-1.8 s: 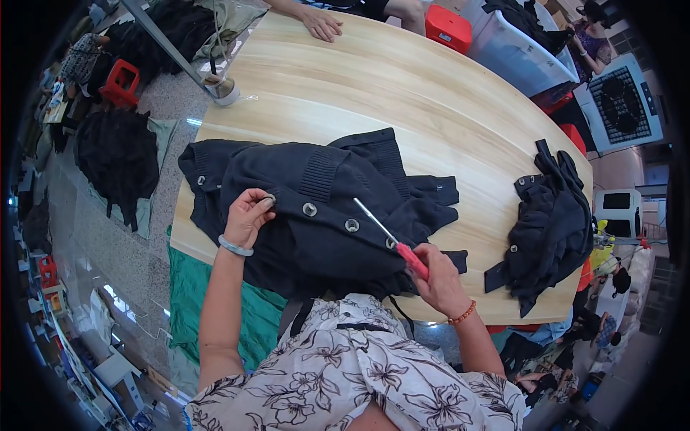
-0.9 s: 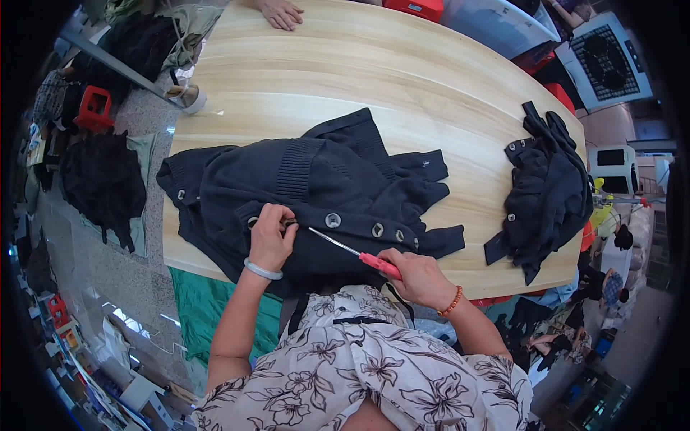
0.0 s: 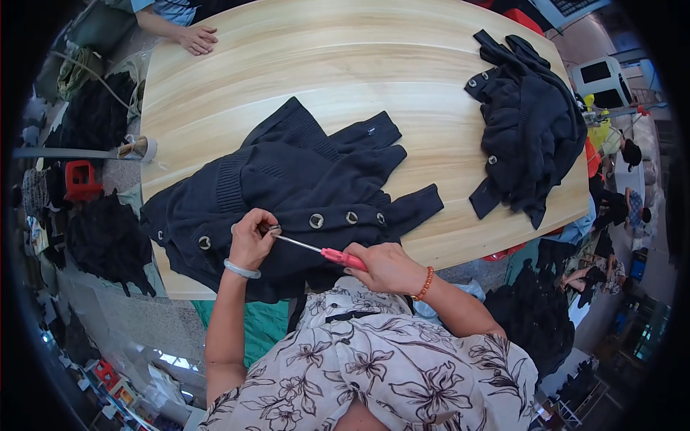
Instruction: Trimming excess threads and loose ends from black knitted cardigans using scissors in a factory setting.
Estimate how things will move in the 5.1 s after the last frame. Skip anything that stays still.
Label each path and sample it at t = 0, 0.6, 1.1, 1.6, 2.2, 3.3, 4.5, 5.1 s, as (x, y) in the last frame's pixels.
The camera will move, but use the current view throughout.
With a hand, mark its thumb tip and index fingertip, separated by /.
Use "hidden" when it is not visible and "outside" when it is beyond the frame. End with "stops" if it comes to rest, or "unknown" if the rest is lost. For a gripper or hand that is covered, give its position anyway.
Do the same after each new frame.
red air blow gun with metal nozzle: (337, 256) (379, 262) (407, 257) (421, 261) (437, 248) (300, 90) (319, 189) (313, 200)
black buttoned knit cardigan: (282, 199) (296, 200) (296, 199) (299, 197) (276, 211) (244, 184) (274, 179) (218, 226)
left hand: (276, 230)/(272, 222) (312, 228)/(312, 222) (343, 224)/(342, 213) (371, 222)/(377, 212) (347, 237)/(351, 220) (193, 188)/(183, 173) (261, 147)/(256, 132) (130, 333)/(123, 323)
right hand: (354, 271)/(355, 258) (392, 275)/(390, 261) (413, 267)/(413, 255) (425, 271)/(427, 261) (430, 256)/(437, 254) (302, 128)/(326, 116) (307, 212)/(304, 196) (323, 237)/(325, 225)

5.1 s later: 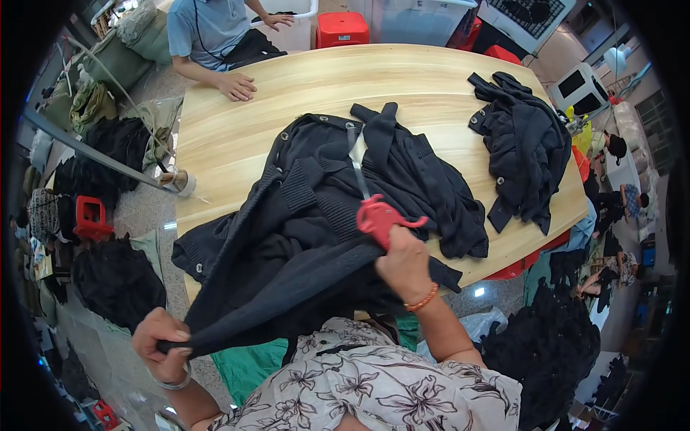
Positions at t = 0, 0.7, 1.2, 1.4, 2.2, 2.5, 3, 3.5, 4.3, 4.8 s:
red air blow gun with metal nozzle: (377, 218) (352, 251) (351, 245) (359, 236) (428, 226) (437, 253) (357, 248) (340, 253) (331, 318) (363, 123)
black buttoned knit cardigan: (307, 232) (296, 233) (293, 234) (291, 234) (314, 221) (314, 219) (303, 225) (288, 228) (295, 220) (306, 84)
left hand: (190, 345)/(179, 335) (204, 267)/(203, 263) (199, 271)/(198, 262) (195, 278)/(193, 268) (375, 249)/(372, 223) (375, 254)/(374, 229) (376, 254)/(377, 229) (284, 254)/(268, 234) (235, 255)/(233, 242) (186, 57)/(195, 41)
right hand: (387, 249)/(390, 237) (352, 269)/(365, 250) (352, 264)/(359, 248) (359, 253)/(363, 244) (437, 237)/(440, 226) (439, 258)/(443, 247) (369, 258)/(369, 240) (344, 265)/(341, 247) (345, 323)/(328, 309) (365, 132)/(368, 110)

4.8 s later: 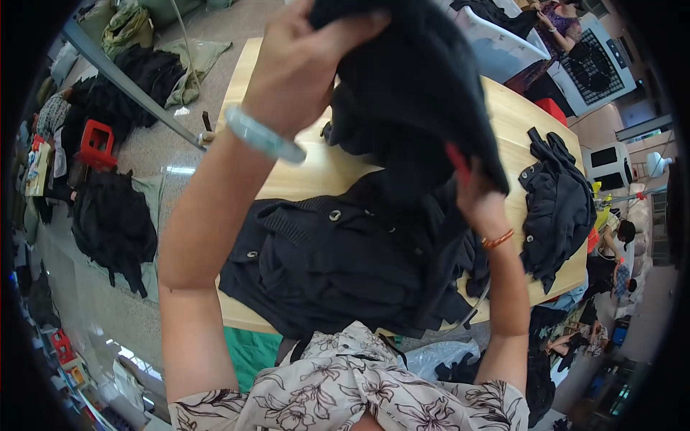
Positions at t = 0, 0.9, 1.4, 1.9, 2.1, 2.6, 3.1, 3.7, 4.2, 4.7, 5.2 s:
red air blow gun with metal nozzle: (458, 162) (405, 201) (448, 216) (449, 302) (420, 311) (367, 309) (397, 318) (416, 316) (440, 320) (457, 322) (466, 326)
black buttoned knit cardigan: (415, 97) (349, 129) stops
black buttoned knit cardigan: (350, 259) (363, 252) (374, 247) (366, 257) (365, 253) (361, 253) (368, 257) stops
left hand: (377, 23)/(388, 7) (330, 225)/(336, 206) (267, 255)/(282, 240) (299, 284)/(296, 272) (296, 276)/(296, 269) (305, 284)/(301, 277) (337, 287)/(334, 281) (357, 291)/(357, 287) (383, 296)/(387, 292) (411, 303)/(416, 293) (428, 308)/(434, 299)
right hand: (458, 171)/(466, 151) (404, 222)/(409, 207) (458, 242)/(459, 233) (455, 309)/(459, 298) (427, 315)/(428, 300) (375, 319)/(377, 305) (404, 327)/(405, 315) (421, 326)/(421, 313) (447, 327)/(446, 317) (460, 329)/(460, 321) (471, 333)/(470, 326)

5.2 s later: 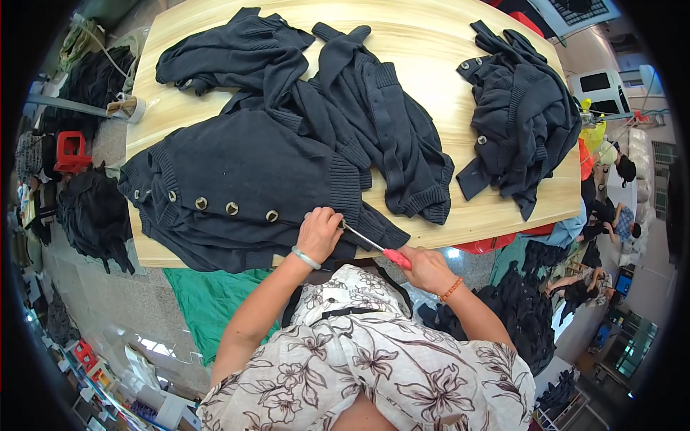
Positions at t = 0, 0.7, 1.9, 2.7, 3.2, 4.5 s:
red air blow gun with metal nozzle: (395, 256) (383, 230) (326, 182) (380, 168) (368, 228) (259, 216)
black buttoned knit cardigan: (257, 176) (254, 178) (249, 160) (252, 172) (245, 168) (223, 171)
left hand: (340, 231)/(341, 219) (247, 210)/(249, 194) (187, 191)/(193, 173) (172, 197)/(162, 178) (296, 223)/(302, 200) (187, 197)/(179, 179)
right hand: (401, 265)/(401, 256) (369, 241)/(381, 233) (325, 206)/(334, 190) (389, 181)/(397, 178) (380, 234)/(378, 223) (266, 223)/(267, 210)

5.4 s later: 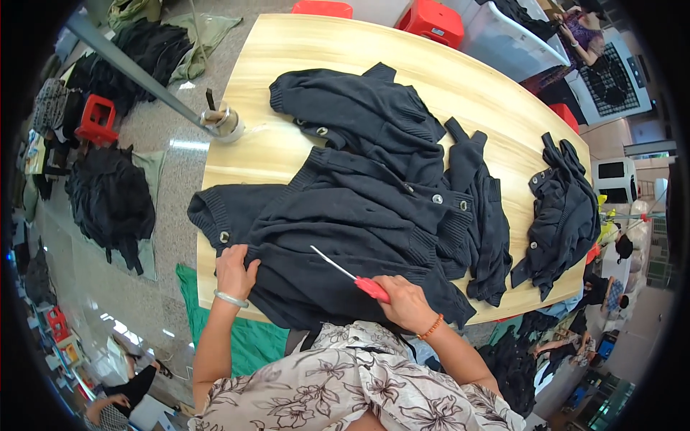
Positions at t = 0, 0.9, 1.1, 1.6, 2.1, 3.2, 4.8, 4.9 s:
red air blow gun with metal nozzle: (370, 288) hidden hidden (461, 186) (434, 245) (477, 258) (460, 294) (460, 294)
black buttoned knit cardigan: (350, 232) (357, 248) (343, 202) (372, 92) (361, 99) stops
black buttoned knit cardigan: hidden hidden (352, 304) (352, 304) (377, 250) (397, 265) (379, 255) (379, 255)
left hand: (253, 260)/(242, 246) (394, 327)/(413, 235) (277, 190)/(198, 142) (275, 49)/(257, 23) (301, 257)/(297, 252) (425, 287)/(437, 263) (434, 293)/(439, 275) (426, 289)/(430, 272)
right hand: (380, 297)/(375, 282) (335, 306)/(326, 286) (387, 260)/(390, 235) (464, 199)/(474, 198) (431, 260)/(438, 253) (484, 268)/(485, 263) (461, 303)/(462, 293) (460, 303)/(461, 292)

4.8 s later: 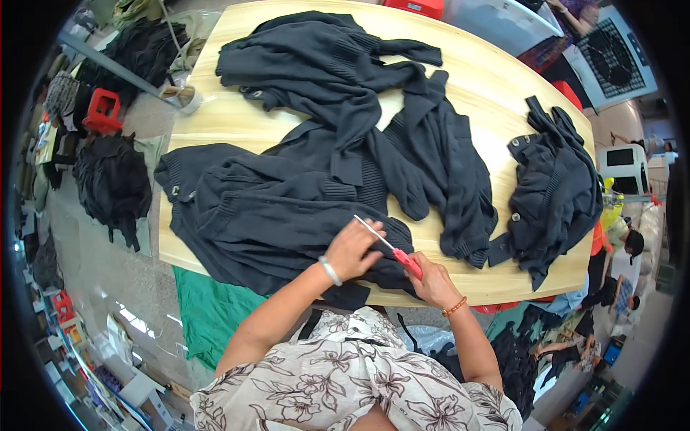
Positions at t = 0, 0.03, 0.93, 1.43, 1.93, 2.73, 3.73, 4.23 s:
red air blow gun with metal nozzle: (406, 262) (406, 262) (293, 232) (304, 150) (297, 178) (294, 122) (458, 71) (387, 251)
black buttoned knit cardigan: (307, 210) (307, 210) (276, 206) (249, 209) (265, 216) (306, 224) (253, 171) (271, 217)
left hand: (375, 259)/(380, 237) (363, 253)/(366, 232) (245, 217)/(239, 200) (232, 284)/(233, 278) (210, 229)/(204, 218) (258, 251)/(255, 221) (136, 155)/(134, 139) (224, 240)/(218, 228)
right hand: (407, 273)/(410, 261) (406, 272)/(408, 260) (298, 242)/(312, 234) (297, 163)/(311, 166) (302, 200)/(304, 188) (308, 141)/(311, 136) (446, 107)/(452, 86) (398, 261)/(398, 247)

